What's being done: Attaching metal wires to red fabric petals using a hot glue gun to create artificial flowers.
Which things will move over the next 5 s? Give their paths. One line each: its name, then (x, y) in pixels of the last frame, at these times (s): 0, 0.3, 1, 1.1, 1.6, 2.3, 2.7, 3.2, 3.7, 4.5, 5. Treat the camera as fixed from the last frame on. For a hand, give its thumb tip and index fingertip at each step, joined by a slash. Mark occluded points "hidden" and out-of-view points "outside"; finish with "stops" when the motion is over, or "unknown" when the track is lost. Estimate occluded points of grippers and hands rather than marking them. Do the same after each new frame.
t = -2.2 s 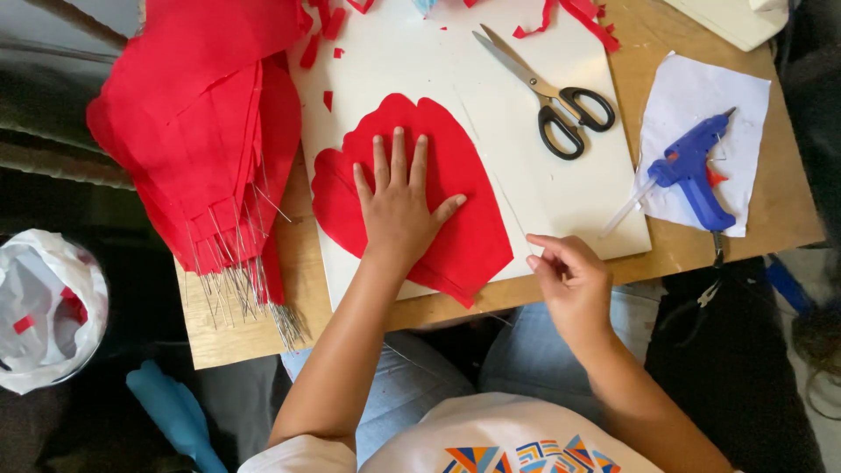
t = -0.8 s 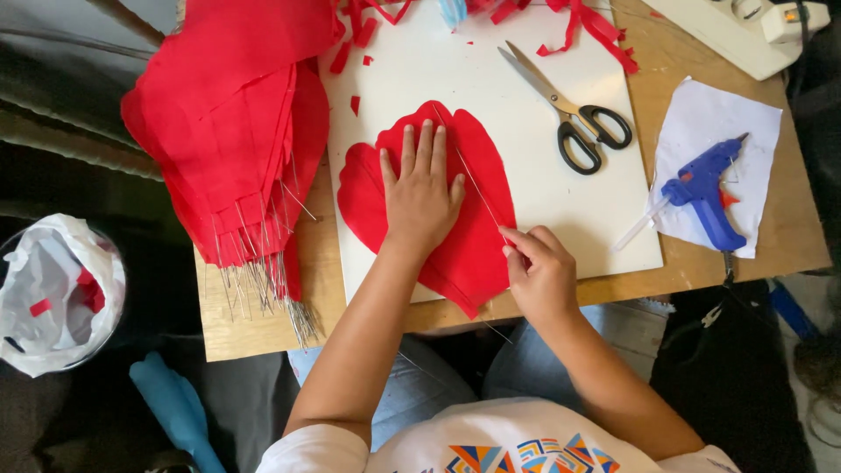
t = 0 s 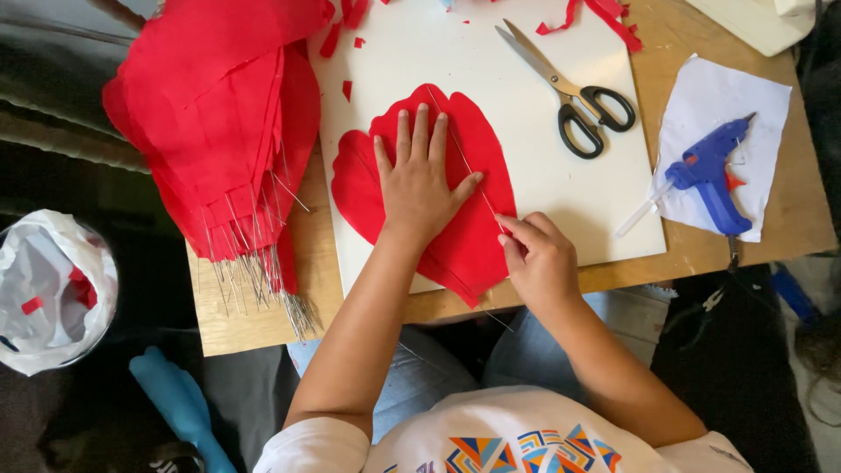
blue hot glue gun: (708, 160) (708, 160) (708, 160) (708, 160) (708, 160) (708, 160) (708, 160) (708, 160) (703, 157) outside (535, 74)
left hand: (478, 173)/(442, 116) (483, 172)/(442, 114) (493, 190)/(444, 112) (494, 193)/(444, 112) (494, 198)/(444, 112) (488, 205)/(439, 113) (487, 173)/(435, 89) (486, 175)/(435, 88) (484, 186)/(436, 96) (486, 184)/(439, 94) (475, 191)/(433, 98)
right hand: (504, 236)/(496, 217) (525, 275)/(530, 264) (537, 284)/(534, 280) (536, 285)/(533, 280) (533, 284)/(531, 280) (556, 230)/(552, 224) (562, 229)/(558, 225) (735, 190)/(787, 159) (696, 200)/(727, 165) (798, 164)/(827, 157) (536, 106)/(524, 125)

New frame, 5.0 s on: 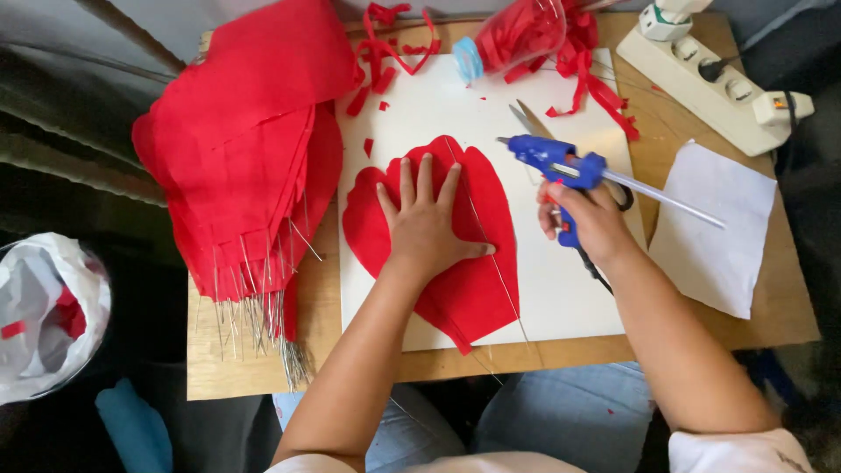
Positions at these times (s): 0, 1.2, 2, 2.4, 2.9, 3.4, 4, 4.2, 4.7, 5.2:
blue hot glue gun: (559, 163) (477, 146) (473, 149) (475, 146) (476, 148) (466, 162) (730, 248) (728, 252) hidden hidden
right hand: (552, 185)/(539, 201) (490, 170)/(496, 199) (488, 171)/(491, 184) (494, 168)/(496, 193) (492, 172)/(493, 182) (504, 183)/(506, 155) (712, 276)/(743, 251) (714, 282)/(741, 257) (615, 59)/(607, 65) (600, 37)/(607, 42)

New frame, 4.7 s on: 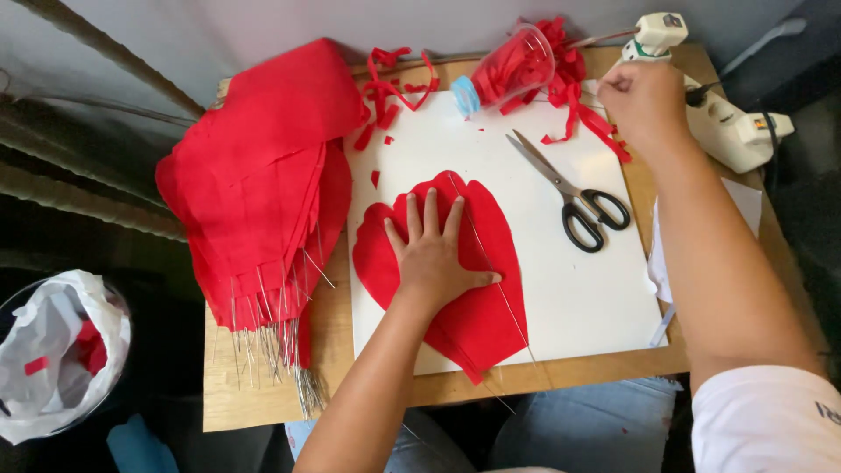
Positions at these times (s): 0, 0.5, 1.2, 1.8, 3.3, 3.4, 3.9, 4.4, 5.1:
long red fabric strip: (595, 127) (599, 111) (626, 68) (604, 254) (641, 200) (606, 165) stops
long red fabric strip: hidden hidden hidden hidden hidden hidden (570, 19) (610, 30) (596, 333)
right hand: (602, 89)/(594, 94) (587, 70)/(594, 73) (622, 42)/(635, 48) (616, 280)/(611, 282) (633, 115)/(635, 115) (617, 94)/(619, 84) (590, 25)/(598, 25) (630, 43)/(634, 47) (618, 387)/(613, 373)

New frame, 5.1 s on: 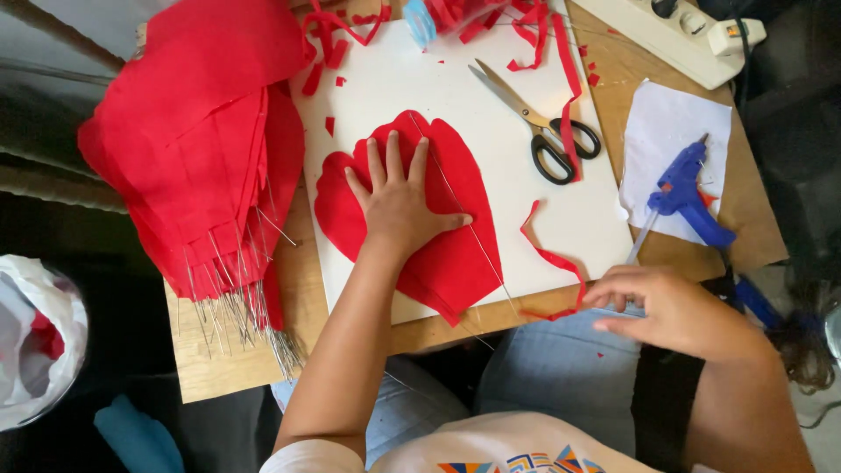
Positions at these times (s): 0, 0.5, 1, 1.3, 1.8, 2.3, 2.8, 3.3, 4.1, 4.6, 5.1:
long red fabric strip: (568, 267) (570, 262) (559, 257) (499, 249) (481, 198) (483, 202) (477, 195) stops
left hand: (471, 221)/(422, 139) (463, 226)/(420, 142) (463, 225)/(421, 141) (460, 224)/(418, 141) (454, 218)/(412, 142) unknown
right hand: (590, 316)/(585, 304) (541, 216)/(539, 213) (550, 204)/(550, 202) (468, 159)/(469, 161) (423, 122)/(424, 118) (425, 119)/(425, 116) (415, 125)/(419, 116) (415, 126)/(410, 117) (427, 120)/(406, 115) (441, 131)/(407, 113) (412, 113)/(413, 115)

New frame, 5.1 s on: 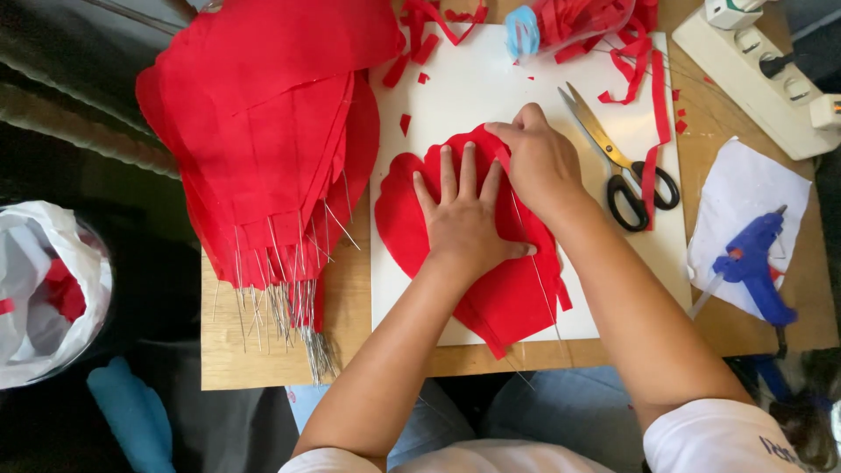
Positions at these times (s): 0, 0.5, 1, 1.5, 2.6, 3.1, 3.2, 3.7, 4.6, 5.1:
blue hot glue gun: (752, 252) (752, 252) (752, 252) (752, 252) (752, 252) (752, 252) (752, 252) (751, 255) (756, 247) (569, 172)
long red fabric strip: (539, 230) (538, 223) (538, 223) (539, 227) (497, 54) (457, 71) stops
left hand: (528, 252)/(497, 163) (530, 255)/(497, 165) (533, 260)/(501, 169) (533, 261)/(501, 170) (538, 257)/(501, 162) (541, 259)/(504, 163) (543, 259)/(506, 163) (545, 261)/(508, 165) (545, 262)/(506, 165) (531, 264)/(504, 171)
right hand: (505, 132)/(500, 132) (553, 165)/(565, 159) (607, 258)/(611, 300) (569, 300)/(573, 289) outside (775, 143)/(781, 130) (815, 209)/(824, 211) (738, 290)/(765, 263) (718, 259)/(711, 254) (555, 190)/(556, 208)

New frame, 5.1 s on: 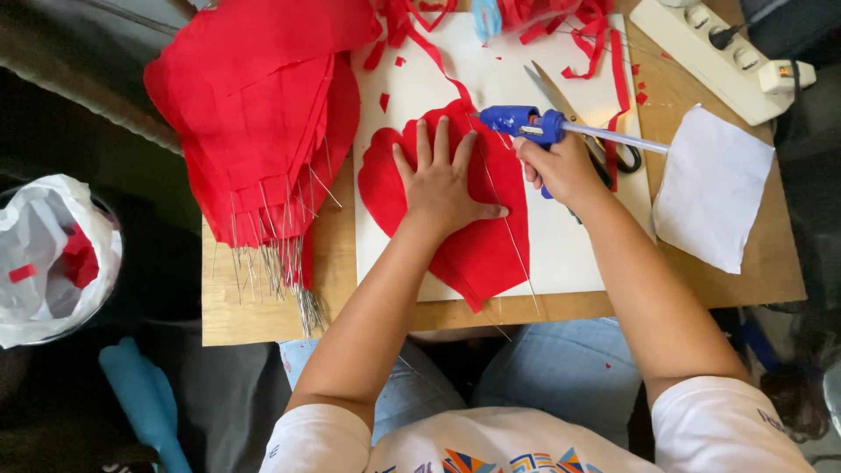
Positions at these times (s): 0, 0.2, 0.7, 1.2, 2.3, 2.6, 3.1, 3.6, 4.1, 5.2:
blue hot glue gun: (528, 127) (522, 125) (518, 125) (518, 127) (525, 139) (526, 141) (517, 130) (709, 154) (707, 207) (707, 207)
long red fabric strip: (430, 49) (430, 49) (430, 49) (430, 49) (430, 49) (430, 49) (430, 49) (430, 49) (430, 49) (498, 80)
right hand: (518, 147)/(520, 163) (514, 145)/(516, 164) (509, 141)/(515, 156) (508, 143)/(516, 160) (518, 160)/(524, 177) (520, 163)/(526, 181) (515, 155)/(532, 139) (693, 185)/(730, 163) (594, 128)/(591, 119) (485, 147)/(486, 138)

